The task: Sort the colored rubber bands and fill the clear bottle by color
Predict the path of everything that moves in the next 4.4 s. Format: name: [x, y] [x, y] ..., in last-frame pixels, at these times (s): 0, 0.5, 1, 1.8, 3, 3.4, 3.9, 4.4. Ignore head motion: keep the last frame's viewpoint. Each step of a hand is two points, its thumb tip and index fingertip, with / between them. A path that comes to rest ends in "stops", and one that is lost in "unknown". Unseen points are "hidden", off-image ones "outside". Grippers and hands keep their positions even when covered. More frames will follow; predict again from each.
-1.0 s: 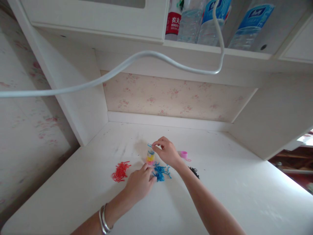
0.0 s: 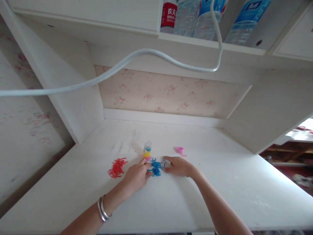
blue rubber band: [165, 163] [169, 166] [169, 161] [162, 145] hidden hidden hidden hidden
blue rubber band: hidden hidden hidden hidden hidden [150, 151] [152, 142] hidden
left hand: [150, 172]/[152, 167] [151, 171]/[152, 173] [146, 143]/[147, 144] [150, 139]/[150, 142] [153, 170]/[153, 171] [149, 154]/[149, 155] [150, 141]/[149, 142] [147, 151]/[148, 153]
right hand: [166, 166]/[164, 156] [172, 166]/[170, 168] [172, 161]/[169, 163] [163, 145]/[161, 146] [156, 145]/[154, 142] [157, 147]/[156, 150] [157, 147]/[156, 149] [155, 147]/[154, 146]

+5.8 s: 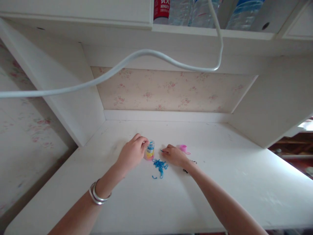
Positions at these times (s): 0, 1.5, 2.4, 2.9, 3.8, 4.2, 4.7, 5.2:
blue rubber band: hidden hidden hidden hidden hidden [159, 143] [150, 140] hidden
left hand: [147, 142]/[148, 144] [151, 179]/[152, 182] [145, 141]/[147, 143] [150, 139]/[151, 141] [155, 149]/[152, 148] [151, 147]/[150, 145] [162, 182]/[161, 178] [156, 168]/[158, 171]
right hand: [163, 153]/[163, 155] [152, 137]/[152, 140] [156, 136]/[155, 140] [166, 146]/[163, 148] [157, 154]/[154, 155] [161, 143]/[159, 144] [154, 140]/[152, 142] [159, 138]/[156, 139]

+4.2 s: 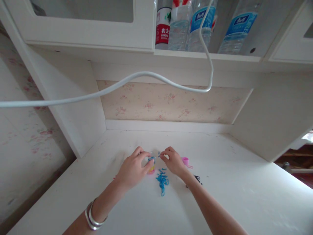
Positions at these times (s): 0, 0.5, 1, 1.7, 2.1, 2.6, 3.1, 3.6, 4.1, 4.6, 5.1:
blue rubber band: [159, 155] [151, 153] hidden hidden hidden hidden hidden hidden hidden hidden hidden
blue rubber band: hidden hidden hidden hidden hidden hidden hidden hidden [168, 171] [168, 161] [151, 156]
left hand: [152, 160]/[151, 158] [164, 200]/[162, 196] [157, 184]/[159, 187] [151, 156]/[154, 156] [149, 157]/[153, 155] [155, 190]/[156, 186] [160, 189]/[160, 191] [164, 192]/[166, 191] [162, 187]/[164, 189] [158, 183]/[158, 185] [154, 182]/[153, 182]
right hand: [162, 155]/[160, 156] [155, 153]/[152, 154] [160, 150]/[157, 151] [165, 171]/[163, 174] [168, 168]/[166, 170] [170, 173]/[166, 171] [172, 171]/[169, 173] [169, 175]/[169, 174] [170, 173]/[169, 174] [173, 163]/[170, 164] [157, 153]/[155, 156]

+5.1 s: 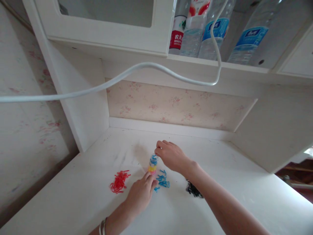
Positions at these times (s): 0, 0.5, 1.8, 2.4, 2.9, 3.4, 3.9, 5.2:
blue rubber band: hidden hidden [152, 189] [153, 189] [152, 183] [150, 182] [147, 179] [154, 157]
blue rubber band: hidden hidden hidden hidden [170, 168] [154, 154] [152, 157] hidden
left hand: [156, 181]/[155, 182] [153, 183]/[152, 186] [151, 190]/[152, 193] [149, 188]/[150, 192] [151, 183]/[150, 186] [149, 184]/[148, 188] [144, 180]/[146, 183] [150, 156]/[156, 155]
right hand: [162, 153]/[159, 156] [156, 153]/[155, 157] [170, 175]/[165, 175] [169, 174]/[168, 179] [176, 168]/[172, 170] [159, 152]/[158, 154] [156, 154]/[157, 159] [176, 175]/[174, 179]

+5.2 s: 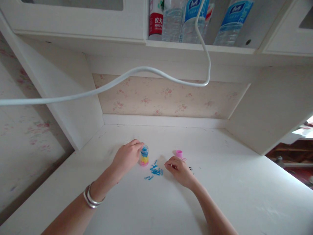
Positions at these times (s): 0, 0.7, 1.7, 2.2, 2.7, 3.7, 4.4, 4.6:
blue rubber band: hidden hidden [162, 165] [161, 152] [142, 148] hidden hidden hidden
left hand: [140, 148]/[146, 147] [144, 172]/[147, 171] [142, 154]/[143, 155] [141, 144]/[143, 146] [137, 173]/[139, 176] [148, 176]/[147, 173] [150, 173]/[150, 173] [148, 174]/[149, 175]
right hand: [166, 164]/[165, 168] [164, 175]/[161, 172] [166, 165]/[164, 169] [165, 153]/[163, 155] [145, 146]/[145, 149] [156, 154]/[155, 157] [140, 151]/[148, 133] [140, 152]/[142, 139]

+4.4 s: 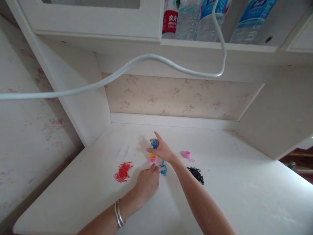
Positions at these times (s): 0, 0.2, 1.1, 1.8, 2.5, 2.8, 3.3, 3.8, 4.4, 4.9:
small clear bottle: [154, 150] [155, 152] [155, 155] stops
bunch of blue rubber bands: [162, 168] [161, 168] [155, 149] [157, 151] [157, 154] hidden hidden hidden hidden hidden
blue rubber band: hidden hidden hidden hidden hidden hidden [163, 164] [162, 164] [161, 161] [157, 150]
left hand: [159, 173]/[159, 173] [157, 173]/[158, 175] [149, 147]/[153, 146] [152, 149]/[159, 148] [149, 154]/[156, 155] [152, 150]/[157, 152] [152, 153]/[156, 152] [165, 172]/[163, 168] [160, 170]/[163, 170] [155, 154]/[155, 155]
right hand: [150, 150]/[156, 133] [149, 152]/[151, 138] [150, 157]/[151, 143] [152, 160]/[155, 144] [167, 174]/[167, 166] [167, 169]/[166, 172] [172, 154]/[170, 156] [158, 146]/[156, 147] [160, 144]/[159, 146] [165, 163]/[162, 159]

